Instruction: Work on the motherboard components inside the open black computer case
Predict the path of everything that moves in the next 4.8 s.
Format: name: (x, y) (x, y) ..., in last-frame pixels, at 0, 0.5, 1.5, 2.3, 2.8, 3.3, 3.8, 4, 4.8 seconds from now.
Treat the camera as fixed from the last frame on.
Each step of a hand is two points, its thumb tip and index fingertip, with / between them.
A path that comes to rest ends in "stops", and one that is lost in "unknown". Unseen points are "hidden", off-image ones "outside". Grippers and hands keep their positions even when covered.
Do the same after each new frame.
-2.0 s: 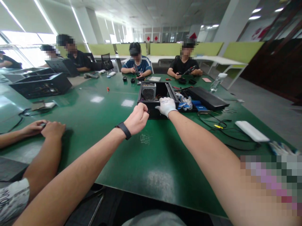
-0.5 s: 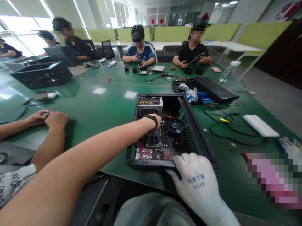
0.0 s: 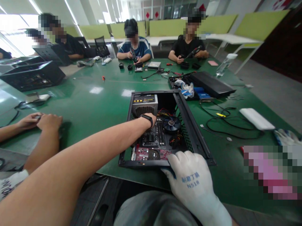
open black computer case: (160, 129) (160, 131) (160, 131) (160, 130) (161, 129) (161, 128) (161, 128) (161, 128) (159, 119)
left hand: (146, 130)/(150, 124) (146, 130)/(149, 124) (146, 132)/(149, 125) (146, 131)/(150, 126) (146, 132)/(150, 124) (146, 132)/(150, 124) (147, 133)/(150, 124) (147, 133)/(150, 125) (159, 108)/(154, 106)
right hand: (167, 168)/(171, 164) (167, 169)/(172, 166) (168, 167)/(171, 165) (167, 167)/(172, 165) (167, 167)/(171, 165) (166, 168)/(171, 164) (166, 169)/(171, 164) (166, 169)/(171, 165) (161, 148)/(169, 145)

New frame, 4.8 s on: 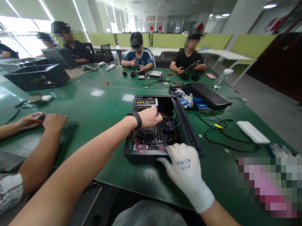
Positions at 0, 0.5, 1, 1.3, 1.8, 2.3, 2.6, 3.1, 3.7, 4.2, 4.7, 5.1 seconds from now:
open black computer case: (160, 127) (157, 98) (158, 106) (161, 125) (162, 138) stops
left hand: (160, 117)/(156, 114) (147, 109)/(145, 109) (143, 111)/(142, 107) (150, 124)/(149, 120) (146, 138)/(149, 132) (146, 139)/(149, 131) (147, 139)/(150, 131) (147, 140)/(150, 132) (147, 140)/(149, 131) (147, 141)/(149, 131) (148, 141)/(150, 133) (163, 126)/(158, 125)
right hand: (161, 156)/(169, 154) (157, 107)/(161, 102) (156, 119)/(162, 114) (160, 149)/(167, 145) (165, 178)/(171, 174) (166, 178)/(171, 175) (165, 177)/(170, 174) (167, 177)/(171, 174) (167, 176)/(171, 174) stops

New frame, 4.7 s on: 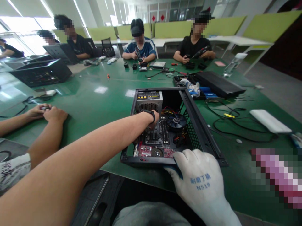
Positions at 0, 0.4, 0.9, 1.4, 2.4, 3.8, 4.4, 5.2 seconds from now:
open black computer case: (166, 126) (167, 126) (161, 99) (159, 87) (167, 125) (167, 127) (168, 127) (169, 128)
left hand: (152, 131)/(153, 124) (167, 114)/(161, 115) (154, 93)/(154, 102) (141, 105)/(143, 107) (154, 128)/(155, 119) (151, 131)/(154, 121) stops
right hand: (173, 165)/(177, 162) (171, 163)/(177, 161) (161, 112)/(168, 108) (159, 95)/(164, 89) (170, 164)/(176, 160) (171, 170)/(177, 165) (170, 170)/(178, 168) (171, 170)/(178, 169)

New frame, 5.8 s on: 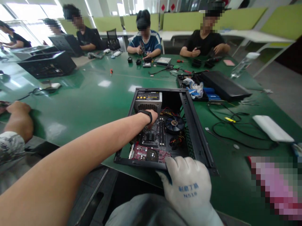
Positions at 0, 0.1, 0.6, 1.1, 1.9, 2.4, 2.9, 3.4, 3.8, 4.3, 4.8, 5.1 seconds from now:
open black computer case: (164, 129) (164, 129) (162, 128) (162, 129) (163, 129) (163, 128) (162, 128) (162, 128) (162, 128) (162, 128) (161, 100) (159, 87)
left hand: (148, 131)/(151, 121) (148, 130)/(151, 121) (149, 131)/(153, 121) (147, 130)/(152, 121) (148, 130)/(151, 122) (148, 131)/(152, 122) (148, 130)/(151, 122) (148, 131)/(152, 122) (149, 131)/(151, 124) (164, 119)/(159, 115) (154, 90)/(154, 93) (150, 93)/(151, 95)
right hand: (162, 169)/(168, 167) (162, 169)/(169, 168) (160, 168)/(169, 166) (161, 169)/(169, 167) (162, 169)/(169, 167) (162, 169)/(168, 167) (162, 169)/(169, 168) (161, 170)/(169, 166) (161, 169)/(169, 166) (162, 165)/(169, 163) (160, 113)/(168, 109) (160, 97)/(165, 92)

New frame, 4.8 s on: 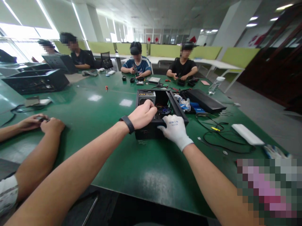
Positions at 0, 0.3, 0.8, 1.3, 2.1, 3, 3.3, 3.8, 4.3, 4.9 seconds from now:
open black computer case: (159, 115) (156, 103) (155, 100) (156, 105) (159, 131) (162, 145) stops
left hand: (155, 108)/(155, 110) (151, 110)/(152, 111) (150, 108)/(150, 110) (150, 100)/(148, 102) (148, 133)/(147, 128) (146, 144)/(148, 135) (148, 144)/(151, 135) stops
right hand: (159, 126)/(165, 123) (156, 112)/(161, 107) (157, 108)/(160, 104) (156, 115)/(160, 110) (160, 154)/(167, 148) (167, 187)/(173, 181) (168, 189)/(174, 184) stops

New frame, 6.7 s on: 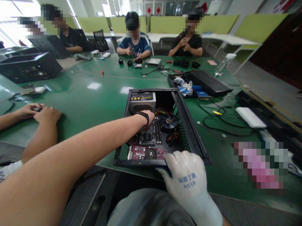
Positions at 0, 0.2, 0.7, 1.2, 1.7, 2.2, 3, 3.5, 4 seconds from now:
open black computer case: (159, 127) (158, 127) (158, 127) (157, 125) (156, 98) (154, 88) (161, 124) (162, 128) (162, 129)
left hand: (145, 132)/(148, 122) (145, 131)/(148, 122) (144, 131)/(147, 124) (155, 118)/(152, 113) (148, 95)/(145, 92) (141, 94)/(140, 93) (146, 125)/(148, 119) (146, 130)/(149, 122) (147, 130)/(149, 121)
right hand: (162, 167)/(168, 164) (161, 167)/(168, 164) (161, 167)/(169, 165) (161, 160)/(168, 157) (154, 108)/(161, 104) (155, 98)/(159, 92) (163, 158)/(168, 153) (165, 169)/(168, 163) (164, 168)/(169, 165)

